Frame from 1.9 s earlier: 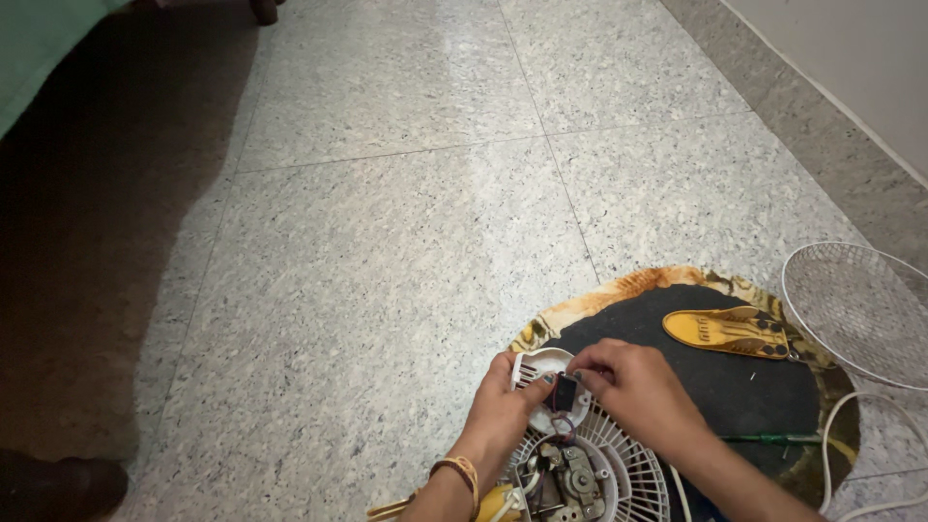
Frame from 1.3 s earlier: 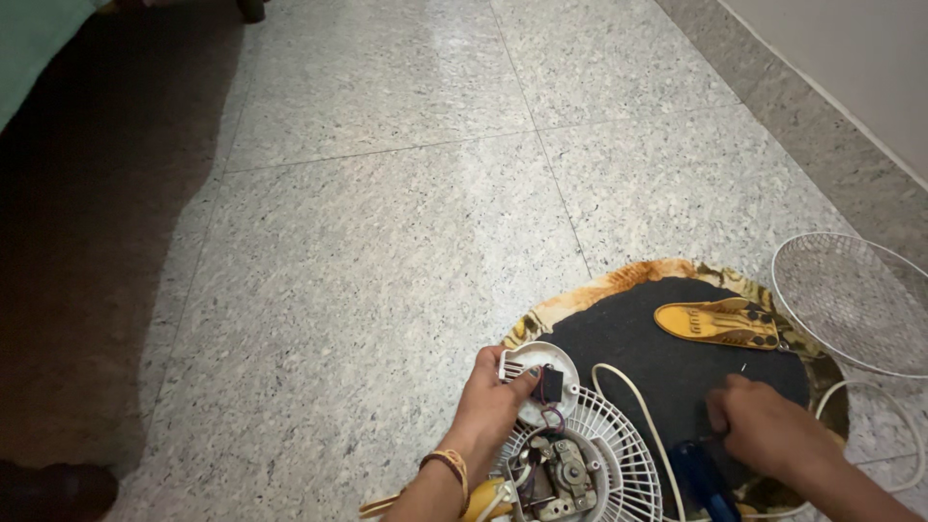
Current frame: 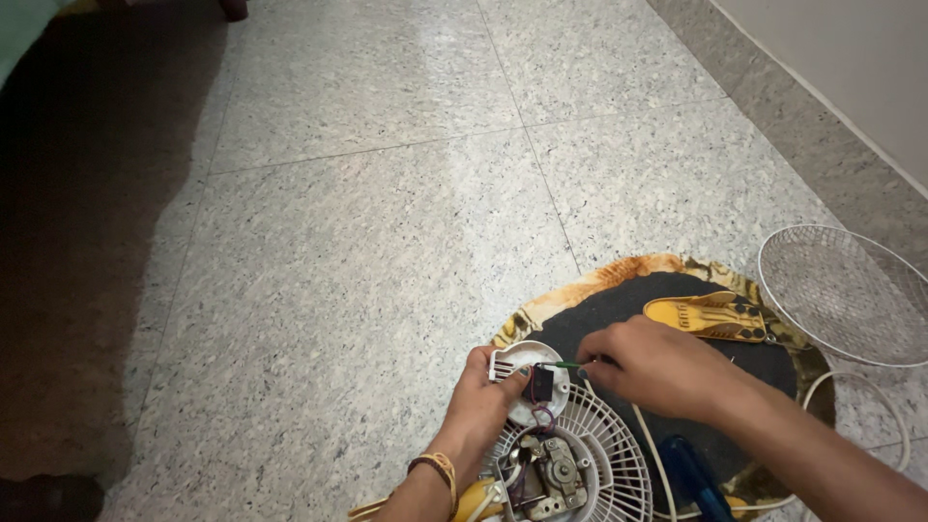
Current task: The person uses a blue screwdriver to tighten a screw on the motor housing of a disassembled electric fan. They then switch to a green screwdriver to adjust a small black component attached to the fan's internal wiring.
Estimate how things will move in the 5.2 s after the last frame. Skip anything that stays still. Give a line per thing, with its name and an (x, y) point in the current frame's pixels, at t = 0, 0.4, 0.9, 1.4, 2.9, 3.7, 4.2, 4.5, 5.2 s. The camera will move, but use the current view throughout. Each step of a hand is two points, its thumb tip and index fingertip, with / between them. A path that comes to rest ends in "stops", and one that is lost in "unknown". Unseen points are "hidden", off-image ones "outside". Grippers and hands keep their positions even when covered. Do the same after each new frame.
green screwdriver: (577, 364) (575, 368) (575, 364) (564, 367) (560, 365) (561, 368) (556, 367) (550, 367) (548, 365)
right hand: (586, 376)/(580, 361) (585, 379)/(581, 365) (587, 377)/(583, 364) (579, 374)/(584, 356) (584, 370)/(575, 358) (584, 373)/(572, 359) (589, 364)/(565, 348) (572, 358)/(577, 361) (564, 368)/(585, 348)

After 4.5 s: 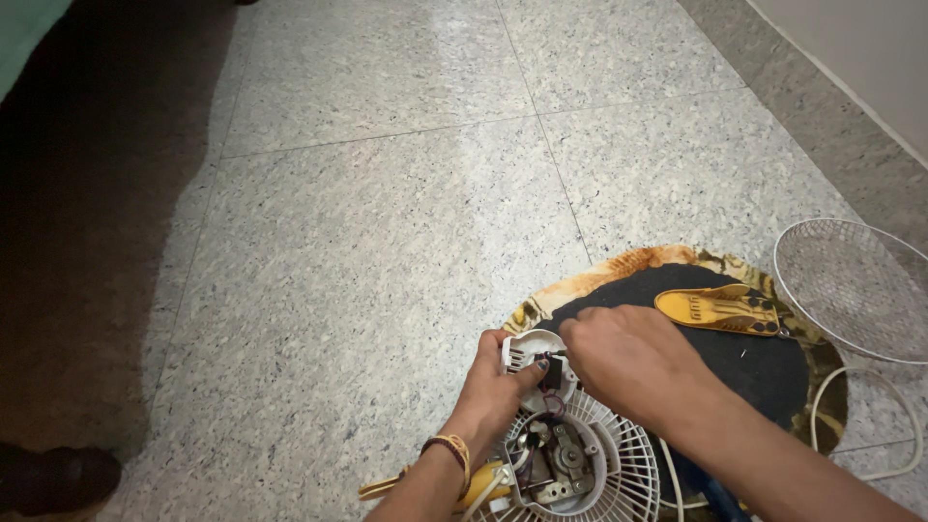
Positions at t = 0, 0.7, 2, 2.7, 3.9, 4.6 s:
green screwdriver: (561, 354) (559, 352) (574, 345) (578, 345) (580, 347) (580, 337)
left hand: (543, 366)/(524, 341) (541, 366)/(522, 339) (541, 364)/(522, 340) (540, 365)/(521, 342) (534, 383)/(515, 340) (539, 384)/(513, 336)
right hand: (583, 345)/(588, 348) (575, 355)/(596, 335) (583, 349)/(600, 316) (600, 343)/(587, 331) stops

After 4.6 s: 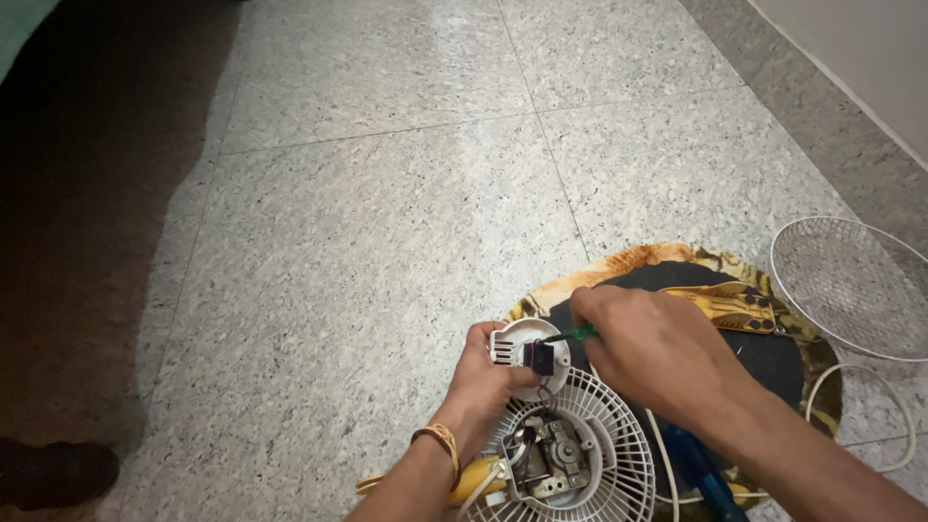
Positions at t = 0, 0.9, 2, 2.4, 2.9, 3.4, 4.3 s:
green screwdriver: (579, 334) (577, 336) (572, 344) (556, 346) (575, 348) (560, 347) (573, 345)
right hand: (589, 344)/(589, 327) (588, 342)/(599, 336) (581, 352)/(589, 327) (566, 351)/(587, 347) (578, 363)/(585, 339) (572, 354)/(577, 345) (588, 359)/(593, 343)

